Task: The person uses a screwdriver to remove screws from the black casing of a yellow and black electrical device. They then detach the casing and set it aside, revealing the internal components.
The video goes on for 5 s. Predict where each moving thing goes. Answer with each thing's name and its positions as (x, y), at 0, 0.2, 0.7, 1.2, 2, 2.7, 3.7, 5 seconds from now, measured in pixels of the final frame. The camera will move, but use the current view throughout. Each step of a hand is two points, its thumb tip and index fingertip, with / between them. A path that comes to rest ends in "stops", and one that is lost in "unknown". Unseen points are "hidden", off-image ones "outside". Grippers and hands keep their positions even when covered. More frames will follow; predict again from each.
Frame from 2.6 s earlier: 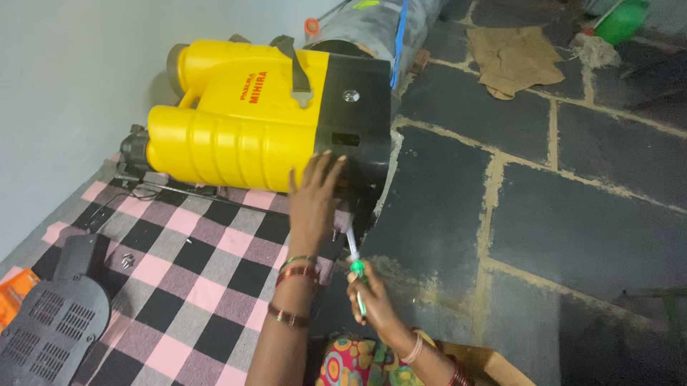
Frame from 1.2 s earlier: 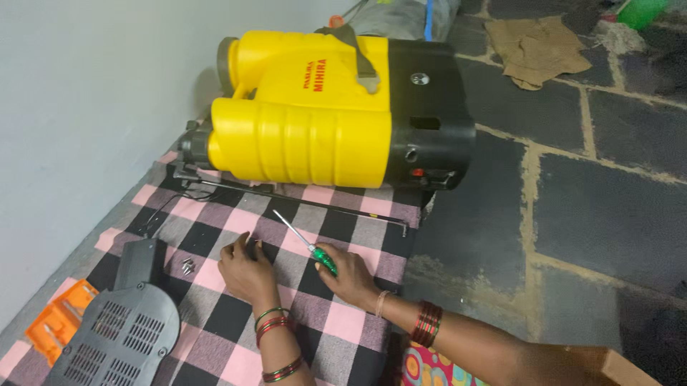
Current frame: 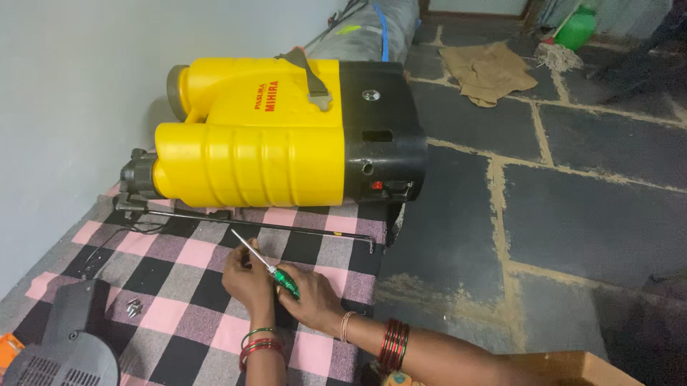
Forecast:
green-handled screwdriver: (274, 271) (274, 273) (274, 272) (278, 266) (283, 263) (285, 264) (284, 261) (309, 268)
left hand: (255, 242)/(252, 244) (254, 243)/(251, 248) (255, 246)/(253, 248) (260, 257)/(258, 253) (272, 274)/(270, 268) (273, 273)/(270, 268) (272, 271)/(269, 267) (282, 270)/(280, 265)
right hand: (279, 291)/(279, 266) (279, 293)/(279, 269) (280, 291)/(279, 267) (285, 285)/(282, 263) (288, 277)/(289, 260) (289, 279)/(290, 259) (288, 276)/(288, 259) (313, 289)/(309, 269)

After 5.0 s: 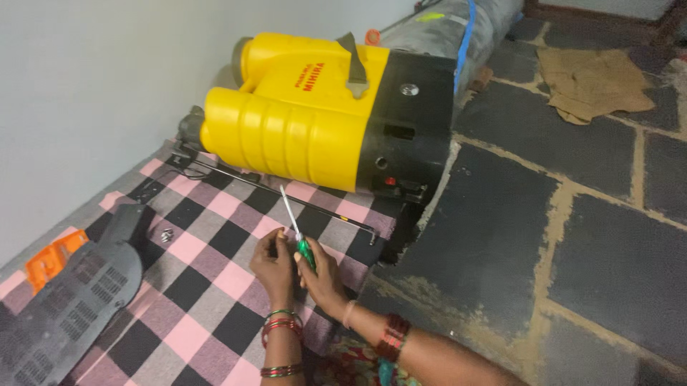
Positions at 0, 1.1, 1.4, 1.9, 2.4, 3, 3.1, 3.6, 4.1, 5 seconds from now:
green-handled screwdriver: (301, 240) (408, 256) (406, 254) (405, 253) (403, 254) (399, 255) (399, 253) (399, 250) (399, 250) (406, 242)
small silver screw: hidden (382, 196) (382, 195) (380, 195) (379, 193) (386, 190) (389, 188) stops
left hand: (278, 236)/(278, 232) (375, 191)/(382, 191) (374, 194)/(381, 192) (374, 194)/(381, 192) (377, 192)/(386, 194) (387, 199)/(395, 194) (389, 198)/(397, 194) (394, 193)/(401, 193) (394, 191)/(402, 195) (389, 192)/(398, 193)
right hand: (297, 259)/(301, 242) (407, 274)/(406, 260) (405, 271)/(406, 256) (403, 272)/(405, 256) (402, 271)/(401, 257) (395, 269)/(390, 255) (394, 269)/(388, 255) (396, 264)/(387, 253) (397, 263)/(388, 254) (413, 249)/(393, 247)

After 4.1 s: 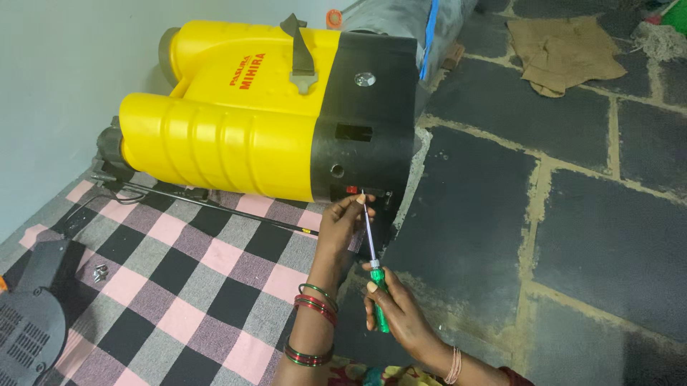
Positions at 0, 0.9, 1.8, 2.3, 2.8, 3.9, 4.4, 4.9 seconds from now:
green-handled screwdriver: (375, 265) (380, 257) (376, 258) (366, 264) (365, 262) (362, 263) (363, 265) (357, 263)
left hand: (363, 198)/(372, 200) (357, 198)/(369, 197) (373, 220)/(386, 224) (368, 247)/(369, 247) (362, 248)/(376, 255) (358, 254)/(379, 250) (372, 255)/(365, 257) (360, 255)/(364, 257)
right hand: (372, 282)/(362, 270) (388, 266)/(366, 264) (386, 268)/(366, 278) (367, 284)/(352, 288) (372, 276)/(350, 286) (365, 288)/(347, 295) (356, 295)/(347, 286) (360, 292)/(343, 284)

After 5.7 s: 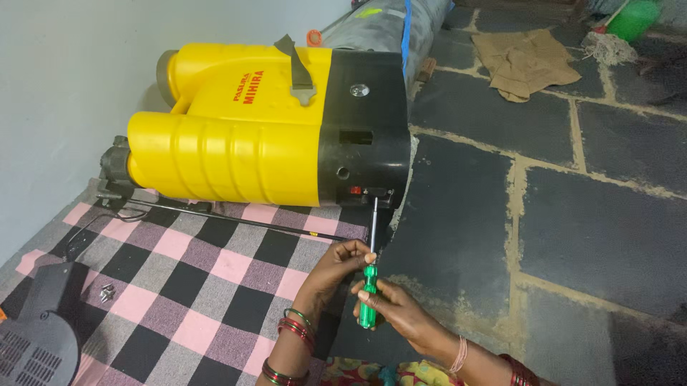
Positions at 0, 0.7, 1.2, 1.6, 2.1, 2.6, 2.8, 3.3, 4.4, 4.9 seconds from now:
left hand: (372, 257)/(371, 259) (369, 251)/(365, 255) (370, 251)/(365, 255) (369, 251)/(365, 254) (365, 256)/(378, 255) (378, 251)/(374, 257) (366, 254)/(382, 254) (375, 250)/(371, 251) (369, 257)/(381, 250) (371, 257)/(372, 256)
right hand: (364, 291)/(354, 293) (363, 286)/(354, 288) (362, 286)/(354, 287) (364, 285)/(355, 285) (376, 275)/(352, 281) (369, 286)/(353, 286) (374, 278)/(349, 278) (365, 291)/(352, 287) (377, 279)/(358, 279) (370, 285)/(356, 286)

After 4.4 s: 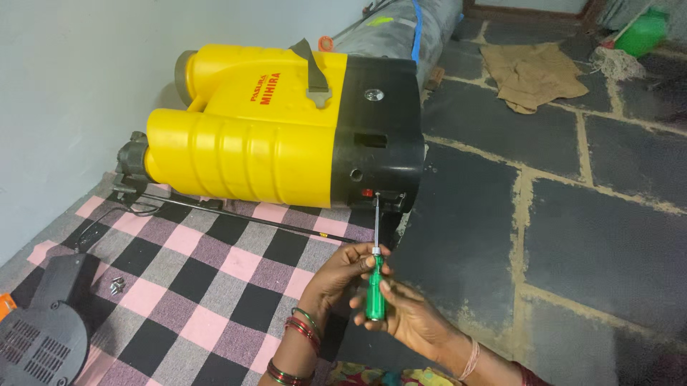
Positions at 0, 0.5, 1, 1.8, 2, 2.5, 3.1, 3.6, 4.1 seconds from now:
left hand: (378, 259)/(389, 253) (379, 260)/(380, 259) (382, 261)/(384, 255) (384, 260)/(382, 256) (385, 256)/(382, 257) (385, 263)/(392, 257) (390, 260)/(394, 259) (394, 263)/(389, 261) (365, 217)/(350, 181)
right hand: (386, 282)/(366, 282) (378, 287)/(363, 288) (386, 284)/(368, 287) (379, 289)/(369, 288) (377, 290)/(365, 287) (384, 285)/(369, 286) (395, 274)/(380, 287) (384, 283)/(379, 294) (379, 284)/(382, 284)

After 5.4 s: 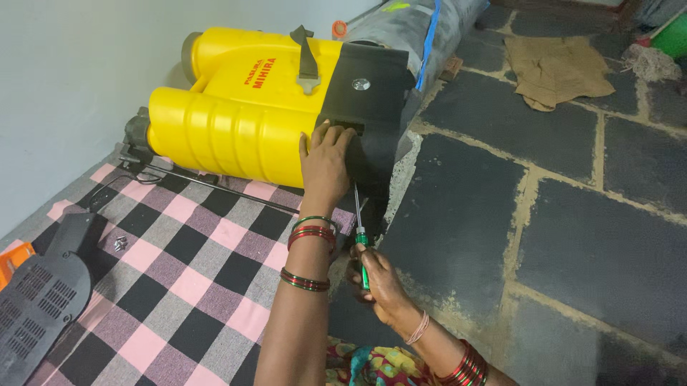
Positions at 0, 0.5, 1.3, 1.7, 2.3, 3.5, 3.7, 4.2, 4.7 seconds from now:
green-handled screwdriver: (361, 235) (357, 250) (370, 242) (370, 241) stops
left hand: (341, 169)/(352, 131) (336, 167)/(352, 129) (341, 174)/(353, 131) (343, 174)/(353, 132) (338, 172)/(352, 132) (339, 171)/(352, 132) (335, 167)/(351, 132) (335, 170)/(351, 131) (377, 224)/(380, 229)
right hand: (361, 245)/(353, 258) (353, 257)/(345, 270) (364, 254)/(357, 270) (365, 254)/(356, 269) (365, 254)/(357, 270) (372, 250)/(364, 268) (372, 247)/(366, 267) (378, 243)/(365, 259) (376, 246)/(365, 259)

